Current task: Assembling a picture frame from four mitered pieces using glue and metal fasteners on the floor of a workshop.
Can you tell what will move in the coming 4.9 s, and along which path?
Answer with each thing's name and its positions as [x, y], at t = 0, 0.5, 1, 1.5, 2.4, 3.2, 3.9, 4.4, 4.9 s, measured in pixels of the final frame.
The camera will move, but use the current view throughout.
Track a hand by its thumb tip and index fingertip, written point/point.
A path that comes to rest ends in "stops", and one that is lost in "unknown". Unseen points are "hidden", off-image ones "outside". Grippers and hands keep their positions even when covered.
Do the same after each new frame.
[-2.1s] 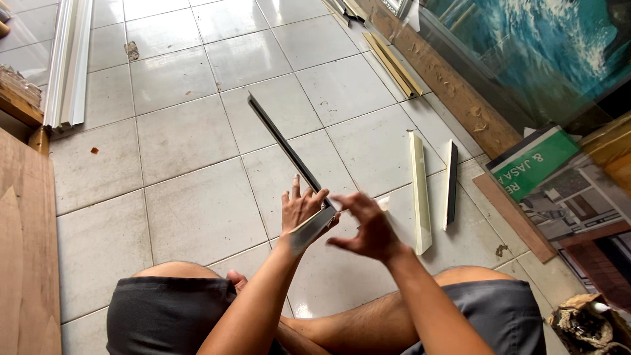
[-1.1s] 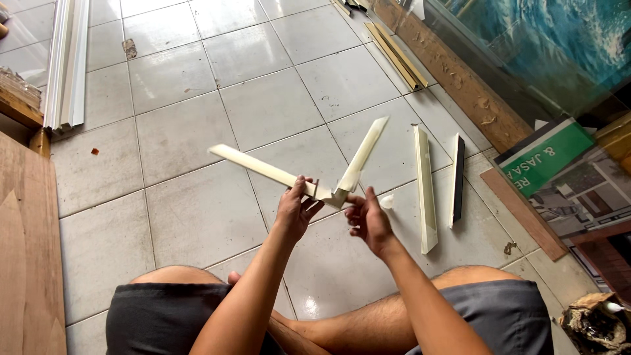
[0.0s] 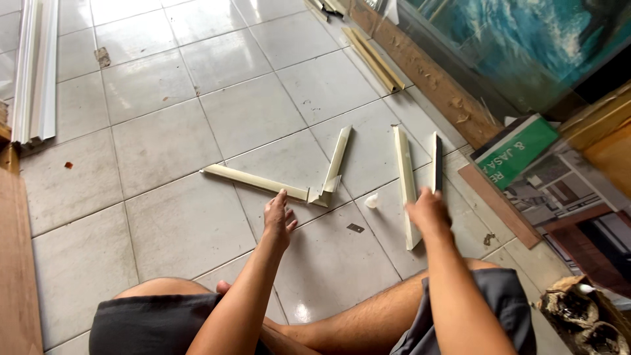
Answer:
long cream mitered frame piece: [406, 185] [342, 152] [273, 207] [267, 207] [264, 205] [263, 212] stops
short cream and black mitered frame piece: [436, 168] [436, 168] [436, 168] [436, 168] [436, 168] [436, 168] [435, 177] [377, 145] [291, 167]
left hand: [287, 186]/[278, 199] [327, 198]/[329, 173] [312, 235]/[317, 223] [323, 239]/[328, 229] [316, 215]/[314, 216] [299, 214]/[294, 209] [338, 235]/[342, 220] [335, 193]/[335, 189] [307, 193]/[308, 192]
right hand: [407, 202]/[417, 191] [367, 201]/[374, 183] [315, 230]/[317, 225] [340, 218]/[327, 215] [331, 228]/[320, 216] [332, 247]/[345, 233] [420, 209]/[436, 197] [367, 194]/[368, 189] [356, 231]/[356, 222]

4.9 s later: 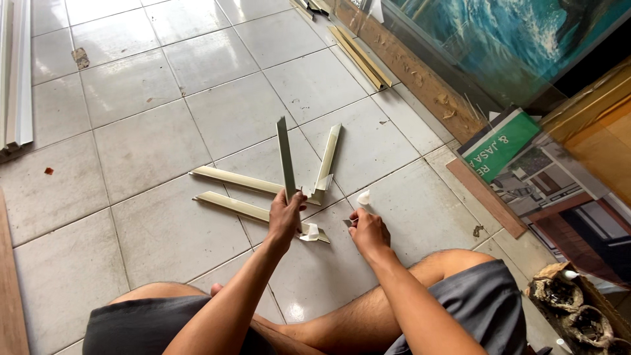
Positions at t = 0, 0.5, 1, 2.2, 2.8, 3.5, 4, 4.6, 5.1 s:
short cream and black mitered frame piece: [287, 168] [286, 171] [291, 174] [318, 179] [336, 170] [339, 183] [336, 181] stops
left hand: [301, 193]/[302, 192] [299, 192]/[301, 193] [302, 195]/[303, 196] [325, 206]/[327, 197] [323, 194]/[323, 184] [317, 236]/[318, 220] stops
right hand: [351, 230]/[351, 220] [359, 222]/[359, 218] [352, 222]/[350, 220] [324, 219]/[329, 208] [327, 215]/[329, 210] [334, 221]/[342, 220] [332, 218]/[337, 230] stops

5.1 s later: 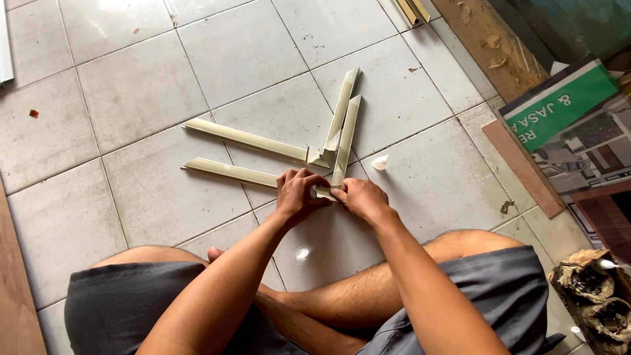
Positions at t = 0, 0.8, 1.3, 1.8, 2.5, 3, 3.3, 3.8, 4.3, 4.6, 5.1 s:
left hand: [326, 203]/[326, 187] [327, 202]/[325, 187] [328, 204]/[324, 188] [331, 205]/[328, 189] [332, 206]/[342, 185] [334, 205]/[344, 191] stops
right hand: [336, 187]/[346, 198] [339, 185]/[342, 201] [339, 188]/[341, 202] [338, 188]/[341, 202] [338, 194]/[339, 205] [341, 196]/[338, 207] [339, 194]/[339, 206] [344, 198]/[343, 209] [339, 192]/[343, 208] stops

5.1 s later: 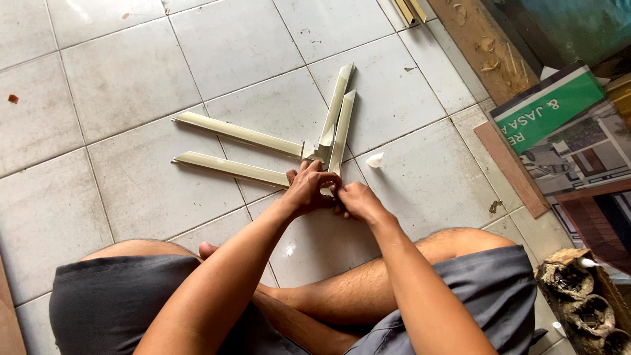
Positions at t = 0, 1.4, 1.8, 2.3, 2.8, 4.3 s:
small white glue bottle: [375, 161] [375, 161] [370, 170] [354, 192] stops
right hand: [334, 188]/[336, 205] [387, 177]/[395, 164] [363, 168]/[370, 170] [346, 185]/[348, 186] [346, 190]/[355, 190] [344, 189]/[349, 191]

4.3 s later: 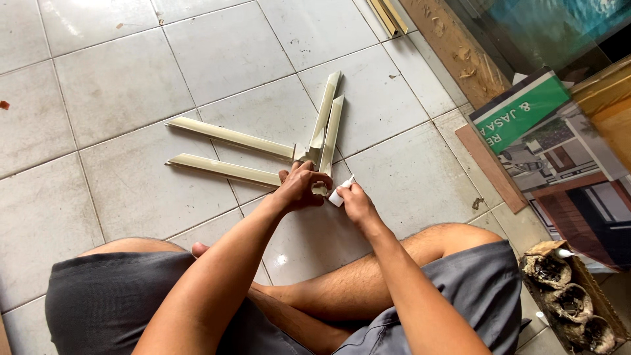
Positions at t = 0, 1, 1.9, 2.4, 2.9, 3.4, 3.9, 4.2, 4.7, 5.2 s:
small white glue bottle: [341, 192] [335, 192] [342, 203] [335, 213] [333, 211] [332, 211] [332, 210] [343, 202] [367, 166] [366, 166]
right hand: [334, 187]/[339, 191] [332, 192]/[338, 196] [336, 205]/[344, 207] [330, 218]/[340, 217] [327, 217]/[337, 216] [327, 216]/[336, 217] [328, 215]/[335, 216] [335, 212]/[345, 212] [364, 179]/[375, 162] [323, 196]/[332, 189]

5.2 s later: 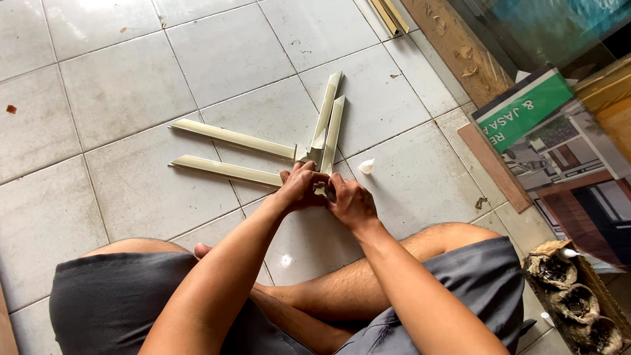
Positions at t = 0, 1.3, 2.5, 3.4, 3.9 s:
long cream mitered frame piece: [249, 174] [251, 172] [242, 93] [242, 59] [239, 58]
short cream and black mitered frame piece: [332, 142] [334, 145] [378, 148] [384, 206] [375, 220]
left hand: [322, 200]/[328, 190] [316, 200]/[321, 163] [284, 159]/[260, 131] [308, 184]/[304, 143] [305, 182]/[302, 144]
right hand: [324, 197]/[333, 190] [349, 176]/[349, 176] [318, 174]/[324, 167] [307, 183]/[319, 178] [310, 184]/[318, 180]

